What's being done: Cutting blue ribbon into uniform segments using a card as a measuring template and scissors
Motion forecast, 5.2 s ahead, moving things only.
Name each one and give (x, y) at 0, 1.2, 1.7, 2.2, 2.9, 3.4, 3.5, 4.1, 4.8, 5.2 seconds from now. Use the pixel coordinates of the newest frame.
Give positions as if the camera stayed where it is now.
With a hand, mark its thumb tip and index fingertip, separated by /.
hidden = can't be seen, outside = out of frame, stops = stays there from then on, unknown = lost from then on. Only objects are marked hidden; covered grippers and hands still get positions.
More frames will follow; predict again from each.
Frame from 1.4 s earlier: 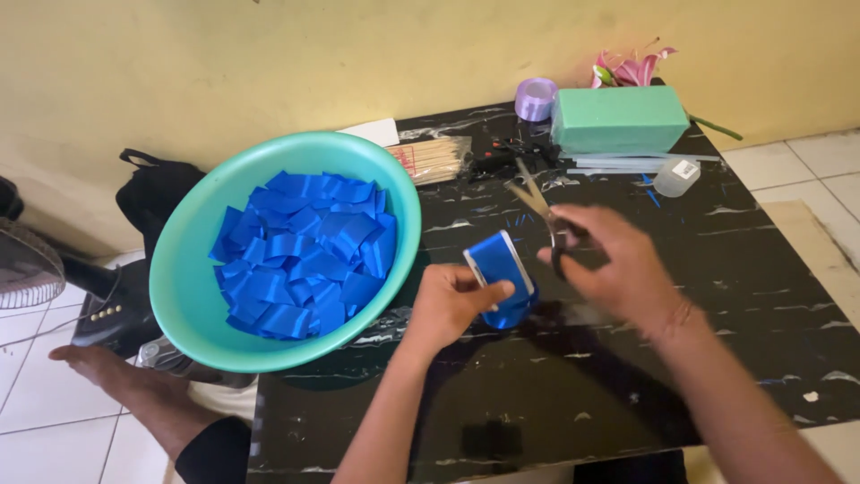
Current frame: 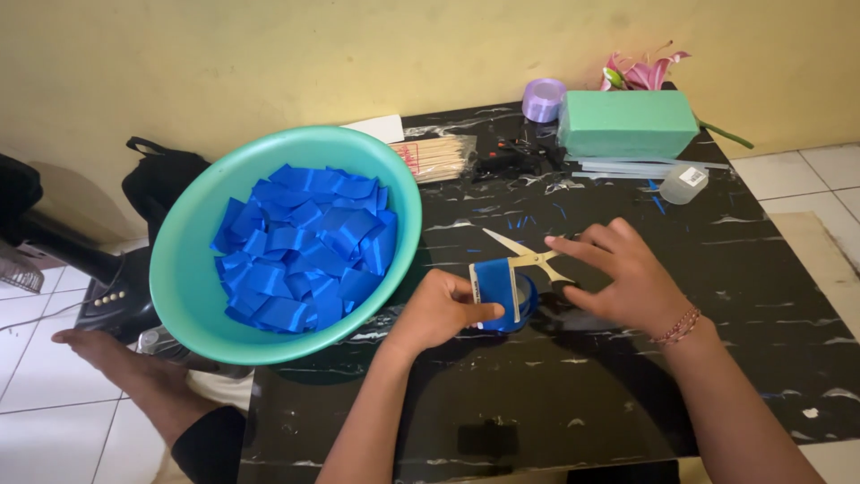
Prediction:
black-handled scissors: (537, 259) (540, 269) (540, 273) (554, 262) (594, 256) stops
white printed card: (494, 293) (496, 300) (494, 302) (496, 305) (489, 278) (498, 286) (495, 285) (468, 253) (447, 249) (435, 246)
folded blue ribbon segments: (494, 290) (496, 298) (494, 299) (496, 303) (491, 276) (501, 279) (498, 277) (353, 231) (274, 306) (274, 306)
left hand: (496, 313)/(481, 324) (490, 321)/(486, 321) (491, 324)/(485, 323) (491, 325)/(486, 324) (493, 298)/(492, 298) (499, 314)/(487, 316) (497, 313)/(484, 317) (474, 262)/(473, 261) (461, 270)/(461, 278) (434, 252)/(442, 246)
right hand: (563, 288)/(547, 244) (571, 283)/(549, 258) (572, 285)/(548, 264) (584, 280)/(560, 257) (597, 270)/(592, 233) (495, 298)/(492, 287) (499, 292)/(495, 287) (351, 240)/(352, 222) (292, 243)/(282, 222) (486, 249)/(477, 241)

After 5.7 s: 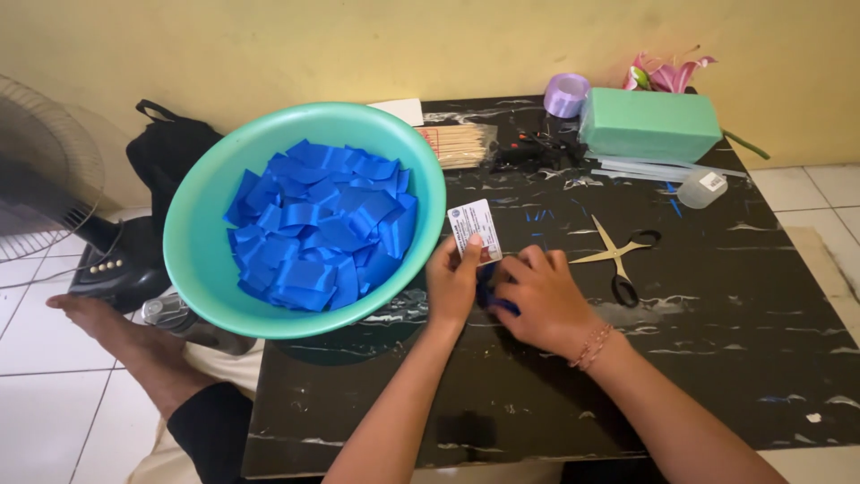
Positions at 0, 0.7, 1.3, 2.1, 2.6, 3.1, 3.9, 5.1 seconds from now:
white printed card: (474, 231) (505, 242) (509, 247) (503, 246) (505, 245) (506, 246) (514, 246) (512, 193)
blue ribbon roll: (500, 290) (548, 292) stops
folded blue ribbon segments: hidden (555, 226) (527, 250) (514, 246) (508, 245) (509, 246) (516, 246) (514, 193)
left hand: (480, 233)/(486, 242) (510, 254)/(505, 242) (515, 260)/(514, 246) (507, 253)/(500, 241) (508, 251)/(502, 240) (504, 250)/(504, 242) (515, 248)/(513, 240) (507, 193)/(505, 186)
right hand: (494, 309)/(509, 302) (570, 244)/(557, 261) (538, 260)/(532, 271) (532, 262)/(536, 259) (529, 262)/(530, 260) (526, 261)/(529, 260) (534, 258)/(537, 260) (566, 257)/(566, 279)

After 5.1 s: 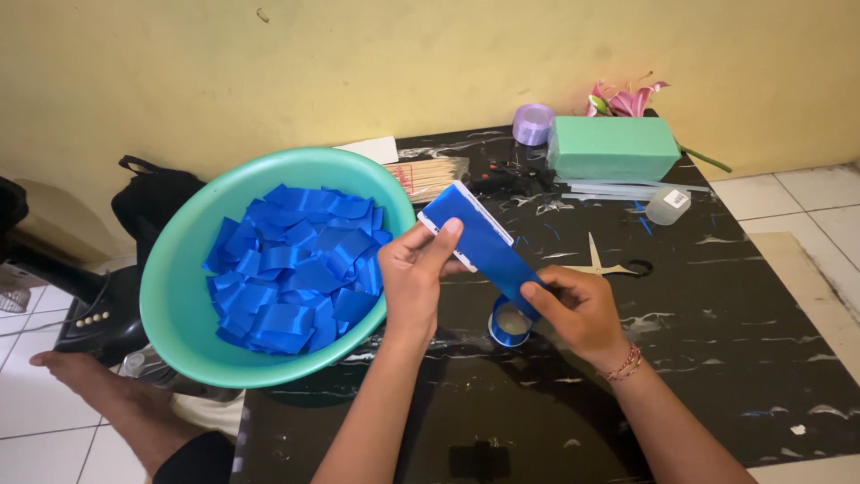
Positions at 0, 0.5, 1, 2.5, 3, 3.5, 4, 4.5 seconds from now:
white printed card: (464, 227) (484, 246) (522, 297) (519, 250) (518, 252) (506, 265) (489, 260) (476, 251)
folded blue ribbon segments: (466, 227) (484, 246) (522, 297) (520, 249) (519, 251) (507, 262) (490, 257) (477, 248)
left hand: (457, 229)/(458, 221) (480, 245)/(479, 227) (519, 292)/(514, 232) (518, 279)/(509, 266) (527, 281)/(512, 269) (524, 285)/(515, 282) (510, 274)/(501, 273) (496, 262)/(488, 266)
right hand: (521, 286)/(524, 307) (524, 284)/(531, 287) (554, 271)/(551, 260) (534, 274)/(530, 272) (537, 279)/(531, 278) (534, 291)/(528, 288) (582, 276)/(580, 248) (618, 306)/(639, 278)

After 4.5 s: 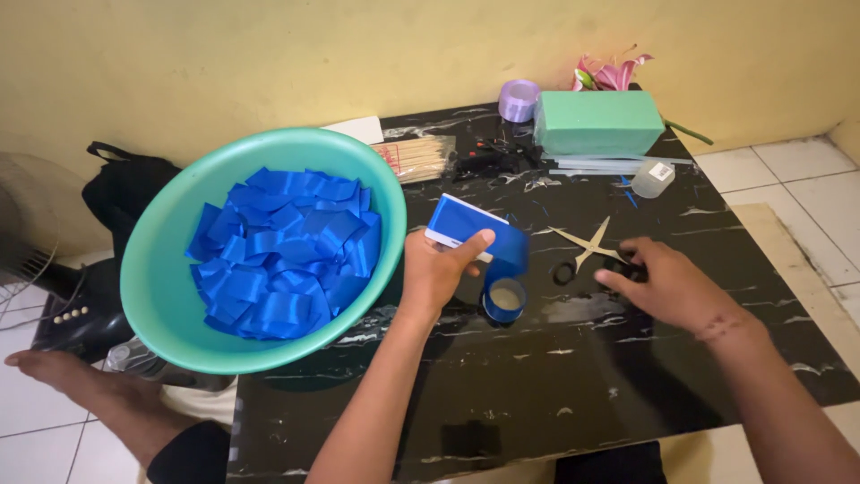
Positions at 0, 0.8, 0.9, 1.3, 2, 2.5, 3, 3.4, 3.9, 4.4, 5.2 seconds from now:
black-handled scissors: (591, 247) (596, 238) (597, 237) (593, 234) (570, 303) (508, 265) (496, 265) (491, 267) stops
white printed card: (466, 229) (460, 225) (459, 226) (460, 226) (455, 224) (443, 221) (450, 225) (447, 227) (445, 225) stops
folded blue ribbon segments: (468, 226) (461, 222) (461, 223) (461, 223) (457, 221) (443, 219) (450, 224) (447, 225) (445, 224) (443, 221) (439, 218)
left hand: (487, 239)/(479, 243) (487, 230)/(473, 238) (485, 229)/(473, 238) (486, 231)/(473, 239) (479, 232)/(470, 234) (466, 225)/(457, 236) (471, 229)/(461, 236) (469, 229)/(462, 230) (467, 228)/(460, 230) (464, 225)/(455, 228) (461, 224)/(451, 225)
right hand: (606, 279)/(626, 252) (592, 265)/(617, 251) (585, 264)/(617, 252) (574, 256)/(616, 248) (554, 346)/(528, 323) (487, 304)/(468, 273) (483, 307)/(467, 271) (479, 309)/(469, 271) (475, 308)/(468, 274) (473, 308)/(469, 276) (481, 310)/(473, 279)

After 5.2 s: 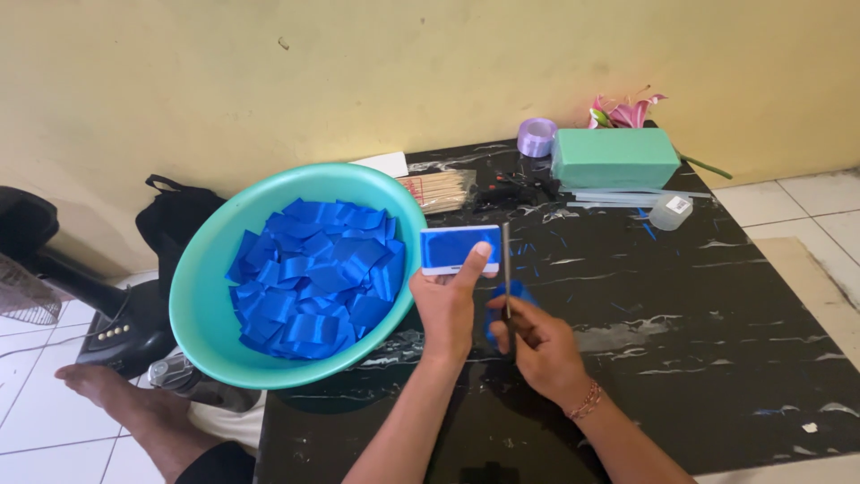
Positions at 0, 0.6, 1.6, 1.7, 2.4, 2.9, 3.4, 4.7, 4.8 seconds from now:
black-handled scissors: (508, 289) (567, 277) (531, 305) (528, 308) (528, 311) (531, 313) (536, 314) (546, 307) (547, 306)
white printed card: (461, 250) (515, 294) (526, 330) (526, 331) (527, 331) (526, 333) (527, 336) (536, 306) (533, 304)
folded blue ribbon segments: (461, 247) (515, 292) (529, 329) (529, 329) (529, 329) (528, 332) (531, 335) (534, 303) (530, 300)
left hand: (481, 253)/(472, 253) (523, 321)/(515, 316) (525, 355)/(518, 350) (525, 358)/(515, 351) (524, 357)/(514, 349) (521, 361)/(516, 352) (523, 364)/(514, 359) (540, 327)/(532, 336) (540, 325)/(531, 332)
right hand: (501, 337)/(493, 306) (622, 310)/(600, 250) (619, 318)/(585, 265) (618, 319)/(582, 271) (615, 320)/(581, 280) (621, 319)/(583, 285) (627, 318)/(588, 289) (557, 298)/(557, 276) (533, 315)/(539, 289)

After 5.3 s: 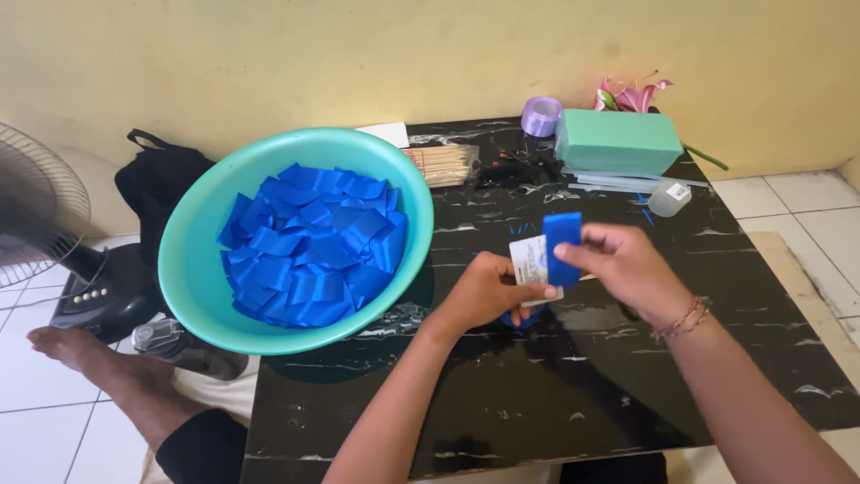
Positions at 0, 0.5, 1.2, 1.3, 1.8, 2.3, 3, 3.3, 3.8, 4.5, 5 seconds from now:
white printed card: (535, 269) (508, 251) (469, 224) (471, 227) (484, 232) (483, 228) (497, 229) (500, 231) (506, 234) (526, 256) (509, 241)
blue ribbon roll: (521, 319) (521, 319) (521, 319) (521, 319) (521, 319) (522, 301) (534, 316) (530, 328) stops
folded blue ribbon segments: (562, 247) (385, 225) hidden hidden hidden hidden hidden hidden hidden hidden hidden
left hand: (548, 297)/(539, 298) (543, 277)/(530, 288) (484, 218)/(486, 258) (484, 218)/(487, 256) (500, 224)/(510, 254) (492, 231)/(499, 234) (504, 239)/(511, 239) (512, 235)/(516, 252) (524, 242)/(518, 249) (543, 266)/(535, 252) (526, 252)/(518, 243)
right hand: (562, 251)/(555, 252) (409, 223)/(406, 211) (523, 194)/(515, 184) (546, 238)/(527, 229) (567, 297)/(541, 283) (597, 275)/(601, 266) (668, 198)/(615, 154) (581, 253)/(601, 202) (585, 231)/(571, 223) (544, 249)/(540, 243) (556, 247)/(557, 234)

